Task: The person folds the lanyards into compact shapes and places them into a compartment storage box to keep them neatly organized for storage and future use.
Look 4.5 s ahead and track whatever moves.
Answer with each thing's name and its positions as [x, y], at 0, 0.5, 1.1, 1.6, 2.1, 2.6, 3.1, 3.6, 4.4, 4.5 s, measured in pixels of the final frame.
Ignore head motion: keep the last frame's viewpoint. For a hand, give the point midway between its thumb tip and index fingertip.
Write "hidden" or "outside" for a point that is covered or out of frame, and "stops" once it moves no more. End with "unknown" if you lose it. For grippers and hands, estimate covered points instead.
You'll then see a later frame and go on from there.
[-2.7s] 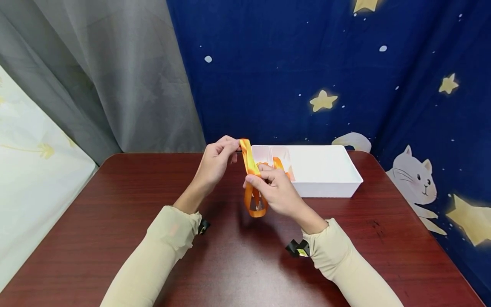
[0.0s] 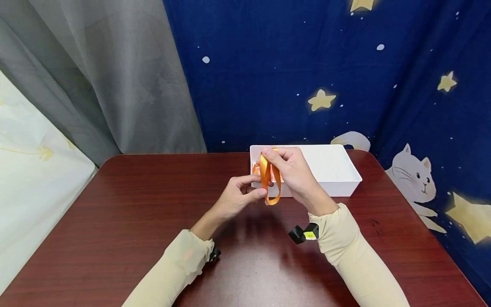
orange lanyard: [269, 177] [269, 175] [265, 174] [264, 174] [261, 169] [258, 166] [259, 162] stops
left hand: [265, 187] [264, 186] [258, 186] [255, 187] [253, 188] [250, 185] [249, 184] [253, 182] stops

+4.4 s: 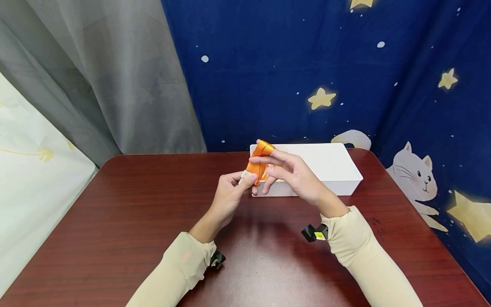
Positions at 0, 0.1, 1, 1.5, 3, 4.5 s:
orange lanyard: [259, 162] [259, 162] [255, 166] [254, 166] [248, 167] [249, 170]
right hand: [257, 157] [256, 159] [246, 176] [248, 179] [249, 183] [252, 174]

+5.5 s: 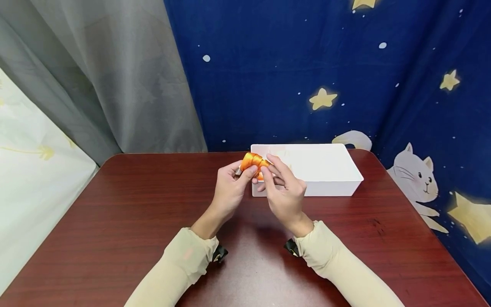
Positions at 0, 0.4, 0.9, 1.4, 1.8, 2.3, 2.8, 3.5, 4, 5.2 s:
orange lanyard: [255, 163] [255, 162] [254, 162] [261, 165] [264, 168] [270, 170] [274, 168] [273, 170] [279, 166] [304, 161]
left hand: [254, 166] [254, 163] [253, 163] [257, 172] [262, 173] [257, 174] [261, 168] [260, 168] [258, 160] [253, 169]
right hand: [259, 165] [260, 165] [256, 158] [250, 164] [252, 166] [260, 162] [264, 161] [262, 163] [268, 160] [295, 154]

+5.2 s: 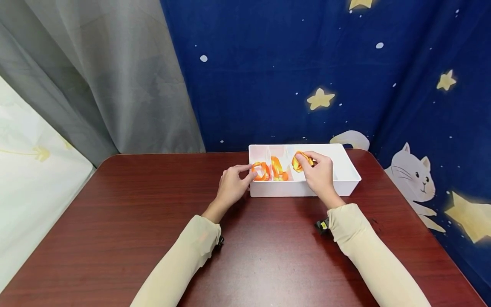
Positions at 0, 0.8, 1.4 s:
orange lanyard: [302, 161] [306, 164] [298, 174]

